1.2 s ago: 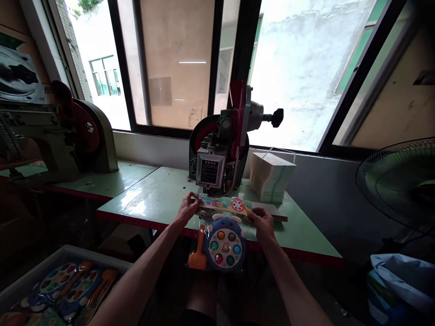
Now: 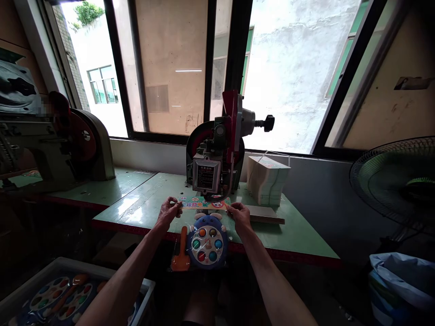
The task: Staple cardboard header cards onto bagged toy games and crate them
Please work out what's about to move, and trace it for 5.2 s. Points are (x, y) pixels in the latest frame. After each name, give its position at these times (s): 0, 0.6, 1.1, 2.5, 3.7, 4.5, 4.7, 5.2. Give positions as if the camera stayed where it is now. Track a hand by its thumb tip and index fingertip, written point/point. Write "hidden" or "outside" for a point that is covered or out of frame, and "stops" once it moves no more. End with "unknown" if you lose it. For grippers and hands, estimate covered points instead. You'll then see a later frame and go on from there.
bagged blue toy game with header card: (204, 235) (205, 234) (184, 237) (164, 314) hidden hidden hidden hidden
printed cardboard header card: (264, 212) (264, 212) (264, 212) (264, 212) hidden (248, 211) (254, 213) (253, 215)
left hand: (184, 201)/(177, 203) (193, 206)/(194, 213) (172, 209)/(170, 213) outside outside outside/(136, 325) unknown
right hand: (226, 204)/(232, 207) (226, 202)/(233, 205) (204, 217)/(203, 222) (189, 287)/(187, 297) outside (257, 207)/(259, 196) (256, 216)/(254, 200) (265, 216)/(260, 218)

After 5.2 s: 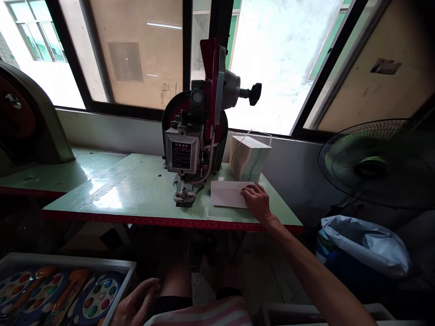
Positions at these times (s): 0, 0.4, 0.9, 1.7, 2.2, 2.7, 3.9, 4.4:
bagged blue toy game with orange hammer: hidden hidden outside outside (273, 299) (239, 311) (193, 324) (184, 317)
printed cardboard header card: (232, 194) (230, 222) (229, 275) (229, 287) (258, 275) (235, 271) (185, 274) (175, 258)
left hand: (159, 285)/(162, 278) (194, 248)/(200, 238) (214, 270)/(218, 270) (216, 284)/(220, 281) (248, 311)/(253, 290) (214, 269)/(221, 285) (162, 281)/(170, 283) (151, 269)/(155, 270)
right hand: (244, 194)/(239, 196) (246, 208)/(242, 211) (323, 311)/(331, 324) outside (308, 291)/(305, 297) (277, 277)/(274, 271) (221, 249)/(216, 255) (217, 245)/(212, 249)

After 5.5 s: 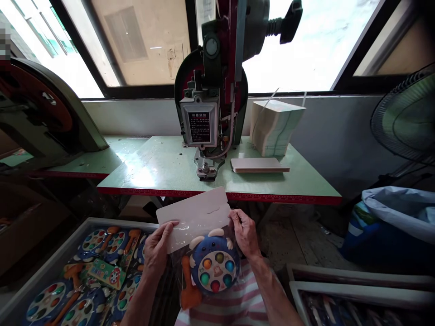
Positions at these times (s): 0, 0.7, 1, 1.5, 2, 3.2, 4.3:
bagged blue toy game with orange hammer: (209, 266) (213, 264) (212, 264) (212, 263) (211, 265) (213, 259) (224, 198)
printed cardboard header card: (194, 217) (202, 208) (203, 207) (204, 208) (205, 219) (207, 214) (223, 164)
left hand: (172, 226)/(177, 225) (174, 224)/(175, 220) (174, 221)/(177, 217) (176, 220)/(179, 217) (174, 225)/(176, 224) (182, 224)/(181, 222) (199, 162)/(193, 161)
right hand: (233, 212)/(229, 220) (235, 211)/(234, 218) (235, 210)/(237, 216) (236, 209)/(239, 207) (240, 214)/(237, 216) (238, 210)/(240, 208) (248, 162)/(254, 162)

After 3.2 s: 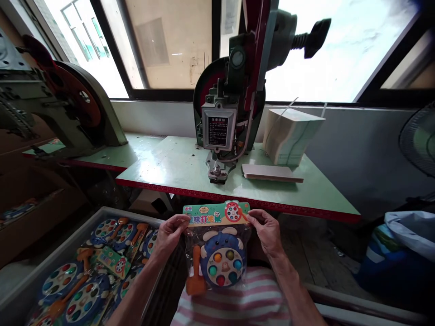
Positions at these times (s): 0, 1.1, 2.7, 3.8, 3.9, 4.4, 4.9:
bagged blue toy game with orange hammer: (219, 259) (234, 201) (199, 199) (181, 247) (175, 243) (109, 279) outside
printed cardboard header card: (216, 214) (236, 167) (195, 165) (189, 200) (190, 197) (149, 266) outside
left hand: (192, 220)/(191, 219) (212, 163)/(207, 162) (187, 168)/(188, 171) (141, 251)/(153, 252) (138, 264)/(151, 264) (110, 283)/(116, 280) outside
right hand: (247, 214)/(249, 213) (261, 167)/(267, 168) (221, 171)/(219, 177) (201, 207)/(203, 219) (197, 209)/(198, 218) (134, 320)/(139, 307) (154, 297)/(160, 272)

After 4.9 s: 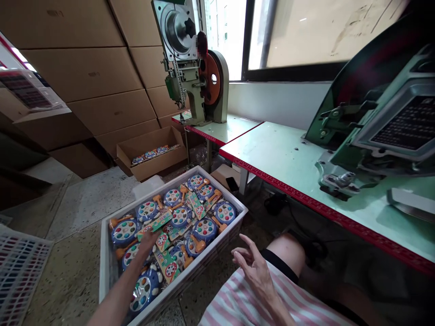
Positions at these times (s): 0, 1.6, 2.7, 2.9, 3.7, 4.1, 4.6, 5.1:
bagged blue toy game with orange hammer: hidden hidden outside outside outside outside (374, 324) (320, 291)
printed cardboard header card: (413, 199) outside outside outside outside outside outside (380, 266)
left hand: (164, 227)/(158, 228) (279, 239)/(278, 239) (372, 291)/(366, 293) (364, 290)/(361, 292) (398, 314)/(400, 310) (347, 272)/(345, 287) (323, 258)/(319, 269) (287, 229)/(285, 234)
right hand: (237, 252)/(239, 237) outside outside outside outside outside outside (406, 287)/(377, 279)

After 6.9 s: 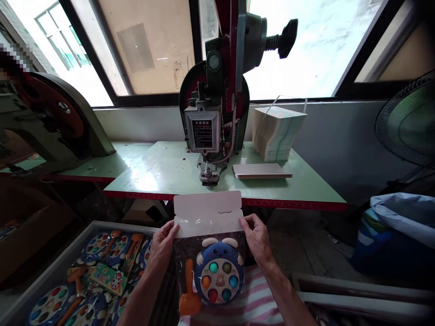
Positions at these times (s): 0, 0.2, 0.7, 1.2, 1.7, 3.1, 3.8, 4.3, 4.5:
bagged blue toy game with orange hammer: (214, 273) (214, 273) (214, 276) (214, 275) (215, 273) (224, 205) (214, 202) (208, 202) (208, 202)
printed cardboard header card: (208, 213) (207, 213) (207, 220) (207, 224) (209, 222) (223, 168) (213, 165) (205, 166) (204, 166)
left hand: (181, 224)/(182, 219) (181, 223)/(183, 219) (180, 227)/(177, 215) (180, 231)/(183, 227) (183, 230)/(185, 226) (202, 164)/(195, 166) (192, 164)/(184, 167) (183, 166)/(174, 169) (182, 167)/(178, 170)
right hand: (240, 217)/(242, 224) (239, 217)/(243, 222) (240, 221)/(240, 210) (239, 223)/(236, 221) (239, 221)/(239, 221) (249, 168)/(257, 171) (238, 164)/(246, 167) (228, 162)/(236, 166) (228, 162)/(236, 166)

